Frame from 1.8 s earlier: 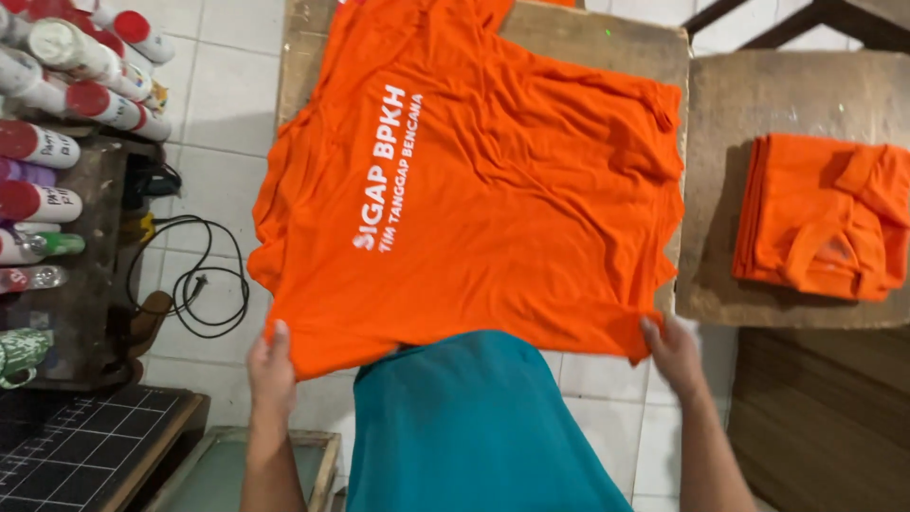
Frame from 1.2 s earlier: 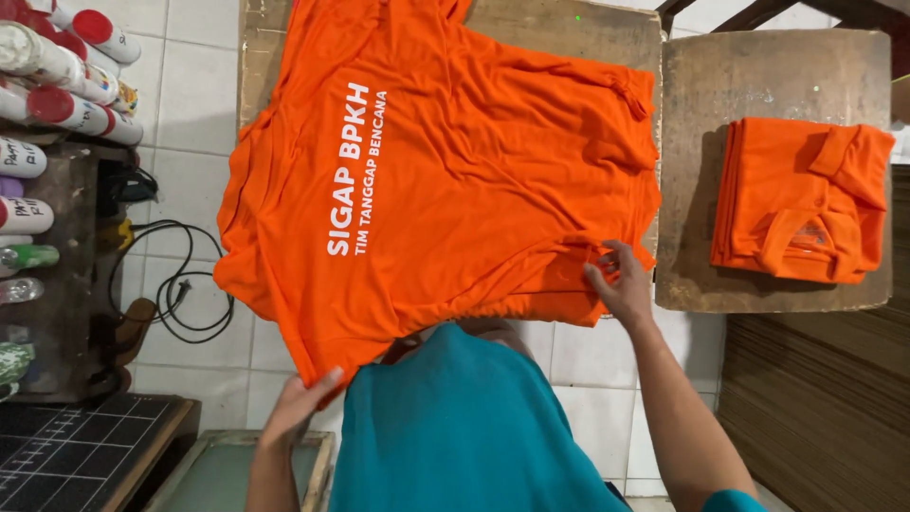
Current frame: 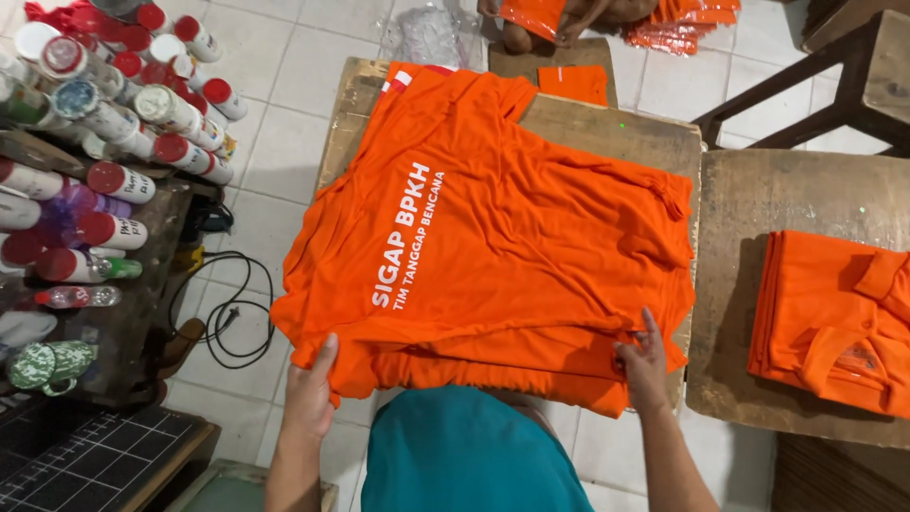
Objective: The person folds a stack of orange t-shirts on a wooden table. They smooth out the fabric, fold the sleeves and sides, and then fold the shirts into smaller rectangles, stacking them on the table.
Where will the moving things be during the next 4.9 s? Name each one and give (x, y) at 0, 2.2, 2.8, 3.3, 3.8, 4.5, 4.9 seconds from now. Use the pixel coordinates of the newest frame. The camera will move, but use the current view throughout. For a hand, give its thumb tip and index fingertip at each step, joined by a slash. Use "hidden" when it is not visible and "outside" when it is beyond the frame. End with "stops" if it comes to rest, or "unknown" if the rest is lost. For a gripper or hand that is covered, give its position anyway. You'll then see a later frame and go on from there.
orange long-sleeved shirt with white lettering: (483, 242) hidden (493, 265) (491, 284) (487, 278) (499, 254) (500, 238)

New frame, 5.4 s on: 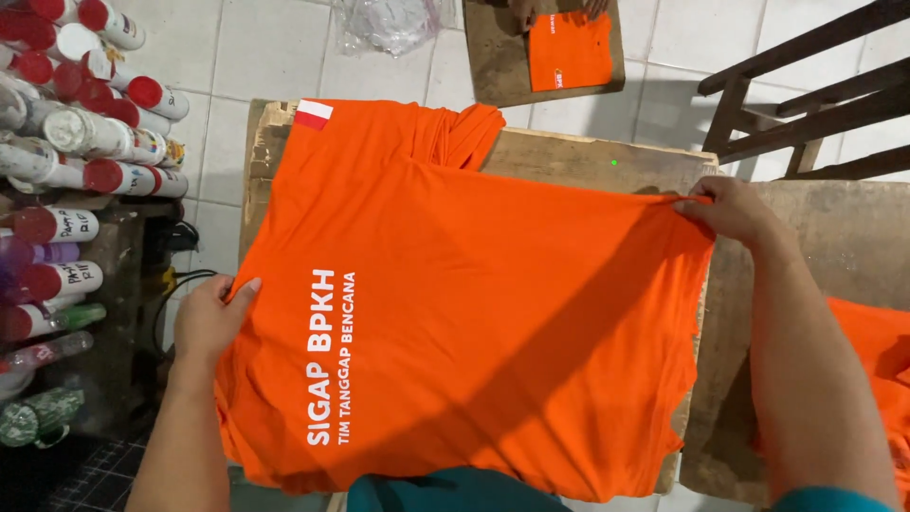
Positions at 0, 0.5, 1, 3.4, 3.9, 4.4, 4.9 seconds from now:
orange long-sleeved shirt with white lettering: (462, 327) (459, 330) (479, 326) (460, 384) (472, 363) (435, 479) (426, 482)
left hand: (255, 281)/(236, 310) (255, 256)/(232, 283) (262, 224)/(256, 245) outside outside outside outside

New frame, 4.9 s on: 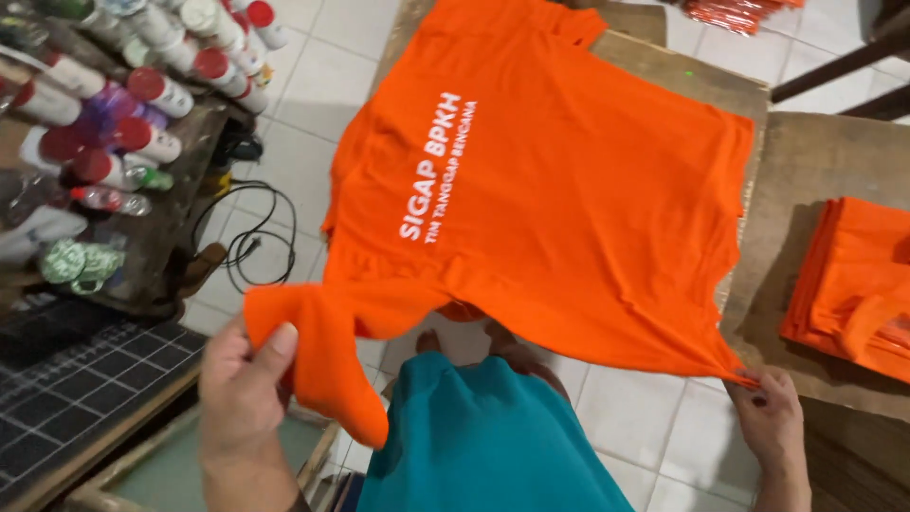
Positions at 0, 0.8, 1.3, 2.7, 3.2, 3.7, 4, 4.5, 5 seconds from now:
orange long-sleeved shirt with white lettering: (547, 199) (567, 160) (569, 153) (534, 163) (531, 156) (538, 171) (541, 180) (542, 168) (542, 165)
left hand: (285, 329)/(300, 310) (446, 29)/outside (473, 76)/(464, 37) (333, 206)/(331, 196) (325, 191)/(330, 195) (360, 171)/(361, 173) (352, 144)/(381, 177) (366, 181)/(359, 185) (382, 169)/(374, 163)
right hand: (728, 383)/(737, 374) (728, 245)/(728, 254) (695, 272)/(703, 277) unknown

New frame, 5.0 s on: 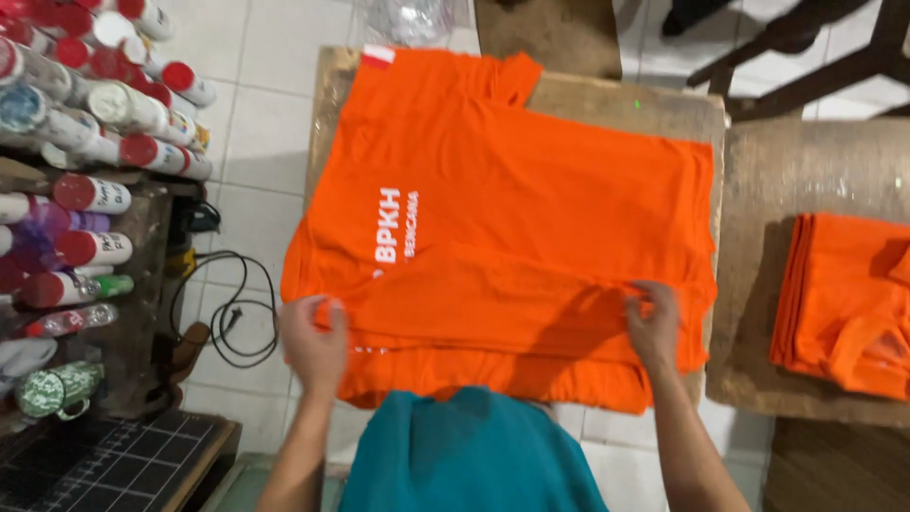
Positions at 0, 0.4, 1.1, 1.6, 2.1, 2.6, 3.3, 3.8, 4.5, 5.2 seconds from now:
orange long-sleeved shirt with white lettering: (505, 235) (501, 254) (491, 220) (480, 199) (510, 193) (506, 249) (537, 263) (529, 280) (522, 279) (472, 285)
left hand: (336, 304)/(326, 299) (440, 217)/(426, 175) (441, 206)/(430, 165) (443, 206)/(432, 165) (277, 75)/(376, 64) (311, 141)/(344, 123) (275, 307)/(288, 279) (264, 383)/(289, 369) (334, 393)/(349, 355) (283, 218)/(296, 200)
right hand: (629, 298)/(631, 280) (486, 84)/(488, 84) (440, 18)/(451, 28) outside (395, 169)/(344, 140) (547, 175)/(556, 157) (758, 242)/(741, 216) (727, 308)/(708, 280) (627, 366)/(613, 330) (425, 418)/(418, 424)

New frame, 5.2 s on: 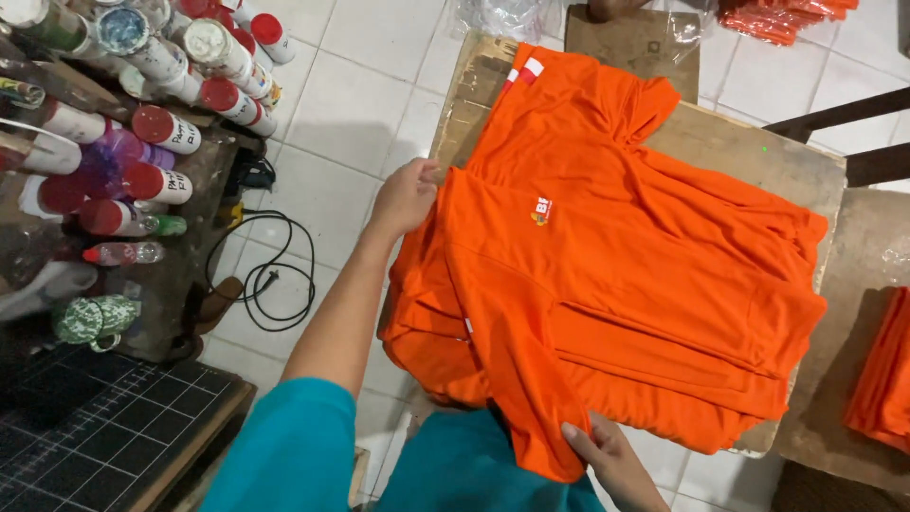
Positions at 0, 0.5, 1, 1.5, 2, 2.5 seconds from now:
orange long-sleeved shirt with white lettering: (604, 292) (595, 270) (592, 269) (602, 280) (628, 347) (689, 440)
left hand: (431, 189)/(441, 173) (444, 161)/(454, 165) (476, 187)/(490, 170) (472, 207)/(454, 211) outside outside
right hand: (562, 416)/(543, 420) (575, 420)/(553, 415) (556, 407)/(540, 417) (558, 434)/(536, 408) (561, 479)/(548, 434) outside

